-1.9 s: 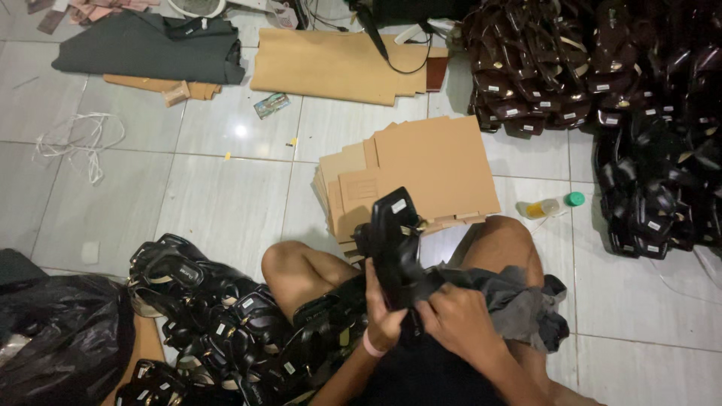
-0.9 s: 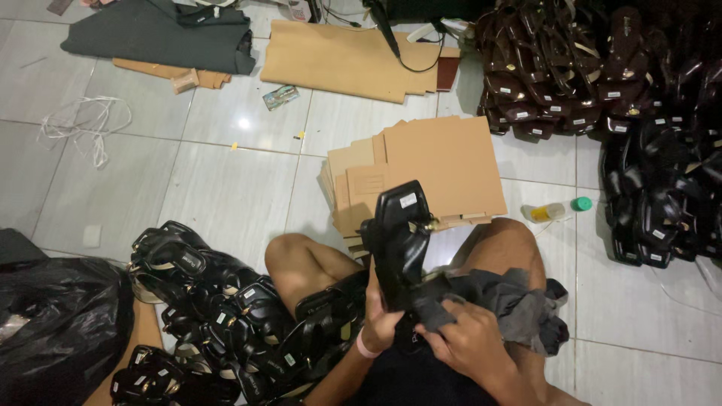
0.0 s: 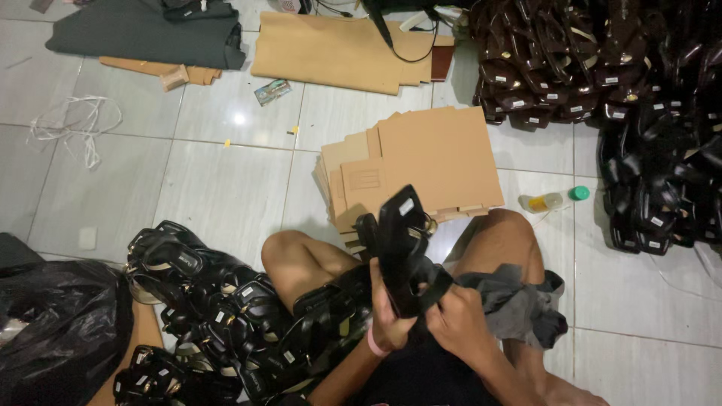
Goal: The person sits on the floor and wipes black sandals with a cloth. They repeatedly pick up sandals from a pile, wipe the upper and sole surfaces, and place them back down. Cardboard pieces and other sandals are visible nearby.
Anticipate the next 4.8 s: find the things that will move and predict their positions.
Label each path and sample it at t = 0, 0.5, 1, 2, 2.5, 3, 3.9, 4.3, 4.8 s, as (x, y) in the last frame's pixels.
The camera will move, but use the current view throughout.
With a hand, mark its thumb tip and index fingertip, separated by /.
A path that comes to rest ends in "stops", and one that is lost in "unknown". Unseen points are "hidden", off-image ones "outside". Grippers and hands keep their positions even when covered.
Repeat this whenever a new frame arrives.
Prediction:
black sandal with gold toe ornament: (405, 254) (390, 248) (393, 244) (413, 267) (417, 268) (399, 259) (392, 260) (392, 265) (396, 265)
grey wiping cloth: (510, 300) (503, 299) (494, 299) (477, 290) (473, 292) (464, 276) (498, 294) (497, 299) (500, 300)
left hand: (417, 299)/(389, 253) (384, 273)/(393, 248) (381, 270)/(398, 255) (402, 306)/(403, 271) (408, 320)/(412, 264) (402, 300)/(394, 255) (388, 301)/(384, 259) (390, 309)/(387, 282) (395, 310)/(391, 284)
right hand: (427, 301)/(425, 301) (451, 304)/(447, 297) (430, 361)/(443, 340) (470, 305)/(465, 282) (444, 307)/(459, 299) (447, 289)/(452, 264) (420, 296)/(434, 284) (417, 295)/(432, 291) (415, 302)/(425, 293)

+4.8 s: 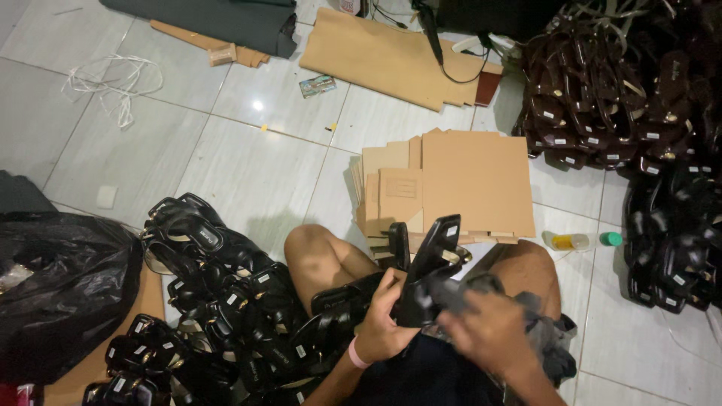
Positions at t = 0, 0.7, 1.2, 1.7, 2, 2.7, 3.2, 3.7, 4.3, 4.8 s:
black sandal with gold toe ornament: (429, 274) (427, 274) (428, 271) (315, 250) (317, 240) (330, 239) stops
black sandal with gold toe ornament: (398, 246) (398, 246) (398, 246) (398, 246) (398, 246) (407, 278) (432, 278) (424, 241) (419, 254) (398, 248)
grey wiping cloth: (534, 327) (496, 298) (510, 316) (494, 311) (538, 309) (551, 296) (550, 293) (555, 290) (558, 295) (547, 293)
small bottle of yellow liquid with green cap: (583, 240) (583, 240) (583, 240) (583, 240) (583, 240) (583, 240) (597, 248) (673, 277) (589, 240) (565, 245)
left hand: (427, 318)/(427, 292) (426, 315)/(427, 285) (426, 321)/(422, 273) (307, 257)/(299, 243) (331, 252)/(312, 230) (394, 279)/(403, 260) (423, 325)/(406, 267) (436, 295)/(402, 238) (421, 282)/(401, 243) (410, 278)/(391, 229)
right hand: (443, 314)/(455, 307) (466, 298)/(477, 293) (433, 339)/(449, 318) (500, 269)/(513, 279) (622, 272)/(629, 273) (588, 241)/(620, 249) (636, 242)/(655, 257) (692, 290)/(655, 253) (615, 228)/(641, 251) (584, 240)/(590, 250)

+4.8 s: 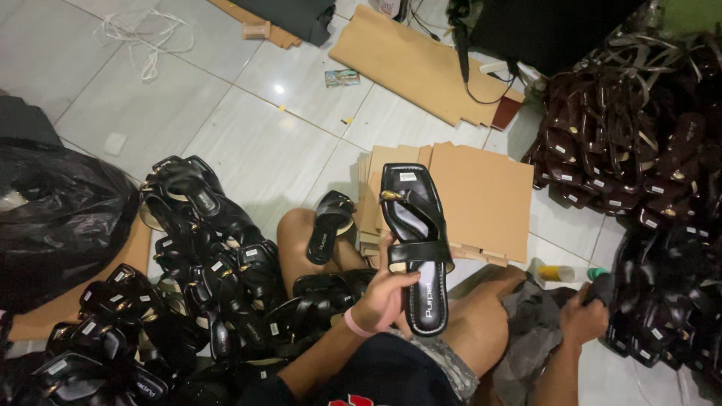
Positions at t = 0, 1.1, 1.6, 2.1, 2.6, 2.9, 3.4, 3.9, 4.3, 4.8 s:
black sandal with gold toe ornament: (416, 246) (420, 247) (421, 255) (430, 268) (430, 256) (423, 250) (431, 250) (450, 254) (450, 255) (446, 268)
grey wiping cloth: (539, 323) (495, 340) (497, 350) (498, 353) (505, 352) (499, 345) (503, 347) (500, 334) (509, 346) (482, 297)
left hand: (413, 280)/(403, 227) (407, 278)/(400, 237) (414, 312)/(407, 257) (417, 324)/(412, 263) (413, 311)/(407, 254) (377, 261)/(405, 234) (379, 268)/(410, 235) (393, 281)/(426, 244) (405, 287)/(420, 241) (423, 294)/(436, 274)
right hand: (587, 279)/(591, 290) (427, 323)/(434, 316) (428, 315)/(429, 308) (415, 318)/(417, 302) (430, 309)/(431, 295) (424, 324)/(429, 317) (429, 317)/(432, 308) (435, 328)/(440, 320) (437, 312)/(436, 300) (467, 295)/(475, 286)

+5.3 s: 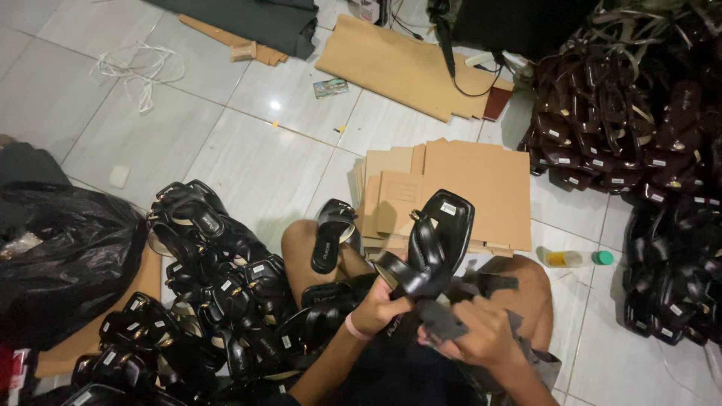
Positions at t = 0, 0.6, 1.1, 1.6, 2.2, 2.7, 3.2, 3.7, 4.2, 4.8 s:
black sandal with gold toe ornament: (429, 257) (432, 274) (457, 279) (479, 267) (477, 263) (440, 256) (454, 251) (472, 258) (483, 257) (404, 272)
grey wiping cloth: (474, 307) (468, 312) (490, 309) (497, 325) (497, 320) (489, 313) (494, 312) (496, 318) (495, 313) (494, 320)
left hand: (421, 301)/(421, 262) (424, 321)/(428, 262) (434, 321)/(436, 266) (434, 318)/(437, 266) (436, 318)/(434, 250) (433, 310)/(423, 249) (429, 304)/(417, 249) (432, 304)/(421, 257) (434, 305)/(425, 259) (397, 291)/(402, 263)
right hand: (444, 321)/(458, 318) (446, 325)/(464, 322) (463, 275)/(487, 284) (440, 342)/(455, 339) (451, 332)/(466, 317) (458, 308)/(469, 307) (458, 313)/(470, 293) (458, 308)/(468, 311) (458, 303)/(468, 304) (449, 309)/(460, 310)

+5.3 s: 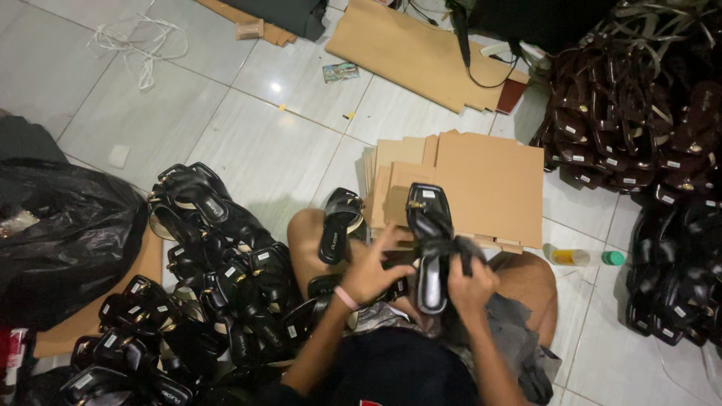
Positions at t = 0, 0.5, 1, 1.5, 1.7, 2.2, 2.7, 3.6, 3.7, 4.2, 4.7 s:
black sandal with gold toe ornament: (340, 224) (351, 206) (401, 210) (384, 181) (384, 179) (353, 189) (233, 186) (261, 196) stops
black sandal with gold toe ornament: (431, 245) (420, 180) (420, 180) (420, 180) (420, 180) (355, 210) (237, 180) (277, 169) stops
black sandal with gold toe ornament: (333, 288) (333, 288) (333, 288) (333, 288) (333, 288) (333, 288) (333, 288) (431, 299) (447, 306) (467, 289) (486, 283)
black strappy sandal: hidden hidden hidden hidden hidden hidden hidden hidden hidden (387, 327) (470, 292)
grey wiping cloth: (505, 327) (483, 297) (491, 304) (468, 303) (464, 302) (439, 295) (428, 287) (556, 322) (551, 320) (558, 311) (568, 309)
small bottle of yellow liquid with green cap: (585, 257) (585, 257) (585, 257) (585, 257) (585, 257) (585, 257) (585, 257) (585, 257) (585, 257) (607, 258) (674, 297)
left hand: (411, 264)/(391, 218) (364, 242)/(333, 211) (406, 256)/(366, 211) (394, 207)/(361, 180) (394, 203)/(359, 177) (374, 193)/(371, 189) (256, 176)/(250, 178) (367, 311)/(353, 292) (378, 321)/(373, 298) (386, 297)/(396, 267) (452, 301)/(439, 248)
right hand: (458, 251)/(464, 253) (445, 243)/(454, 243) (439, 275)/(447, 278) (490, 273)/(484, 280) (489, 273)/(483, 278) (461, 256)/(461, 260) (462, 253)/(465, 255) (604, 264)/(635, 278) (597, 258)/(626, 269) (635, 253)/(650, 277) (689, 303)/(674, 275)

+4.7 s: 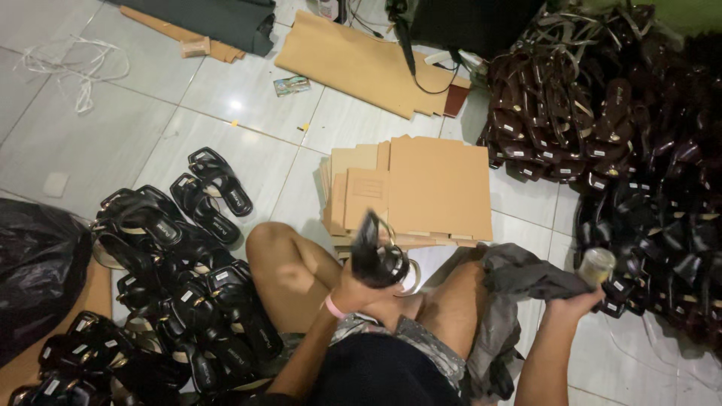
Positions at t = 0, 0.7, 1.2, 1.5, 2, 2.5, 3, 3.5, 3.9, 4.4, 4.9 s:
black sandal with gold toe ornament: (378, 254) (371, 249) (379, 244) (386, 248) (383, 250) (387, 255) (390, 264) (408, 271) (420, 276) (424, 276) (427, 281)
black strappy sandal: (400, 276) (342, 280) stops
grey wiping cloth: (513, 291) (505, 294) (495, 300) (473, 316) (471, 321) (473, 317) (470, 313) (442, 293) (468, 304) (463, 316) (446, 309)
small bottle of yellow liquid with green cap: (594, 268) (543, 244) stops
left hand: (399, 292)/(384, 242) (335, 250)/(376, 237) (385, 264)/(356, 218) (391, 268)/(360, 222) (387, 269)/(356, 228) (388, 266)/(364, 226) (375, 261)/(373, 228) (373, 280)/(393, 233) (376, 295)/(405, 239) (377, 306)/(414, 245) (380, 321)/(414, 249)
right hand: (610, 274)/(598, 250) (553, 236)/(563, 260) (506, 289)/(511, 283) (430, 321)/(426, 309) (408, 310)/(412, 309) (405, 313)/(408, 301) (411, 319)/(416, 313) (420, 296)/(432, 297) (433, 308)/(432, 304) (429, 320)/(424, 303) (436, 337)/(457, 317)

